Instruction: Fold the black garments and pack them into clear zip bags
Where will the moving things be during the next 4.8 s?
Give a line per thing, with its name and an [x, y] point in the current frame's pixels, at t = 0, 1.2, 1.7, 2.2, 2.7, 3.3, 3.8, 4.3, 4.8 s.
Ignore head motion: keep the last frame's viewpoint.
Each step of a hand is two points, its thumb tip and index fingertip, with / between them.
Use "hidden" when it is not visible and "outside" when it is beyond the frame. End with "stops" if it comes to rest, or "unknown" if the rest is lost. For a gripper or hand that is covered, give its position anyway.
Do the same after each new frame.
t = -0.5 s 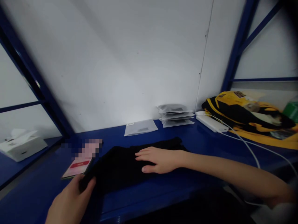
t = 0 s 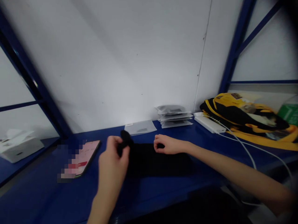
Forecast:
black garment: [148, 159] [151, 163] [155, 158] [150, 157] [147, 156] [150, 153] [155, 130] [163, 119] [140, 148]
left hand: [126, 146]/[122, 144] [123, 160]/[118, 150] [156, 170]/[160, 163] [153, 180]/[155, 165] [140, 177]/[145, 164] [143, 163]/[146, 158] [135, 142]/[135, 139] [138, 134]/[134, 139] [138, 142]/[140, 132]
right hand: [157, 151]/[158, 152] [167, 148]/[162, 144] [167, 157]/[159, 151] [165, 141]/[155, 143] [157, 175]/[151, 159] [151, 165]/[146, 149] [161, 135]/[158, 130] [170, 123]/[165, 118] [151, 149]/[143, 150]

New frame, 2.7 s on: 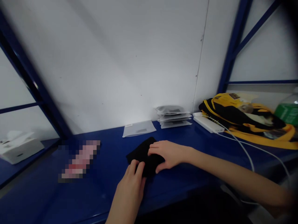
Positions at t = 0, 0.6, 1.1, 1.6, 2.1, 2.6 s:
black garment: [146, 156] [149, 152] [155, 131] [162, 120] [140, 148] [143, 141]
left hand: [139, 176]/[145, 164] [142, 163]/[145, 157] [135, 143]/[135, 139] [138, 135]/[134, 140] [137, 143]/[139, 132] [132, 140]/[134, 137]
right hand: [156, 175]/[151, 159] [151, 165]/[146, 149] [160, 135]/[158, 130] [169, 124]/[164, 118] [150, 149]/[142, 150] [154, 141]/[141, 136]

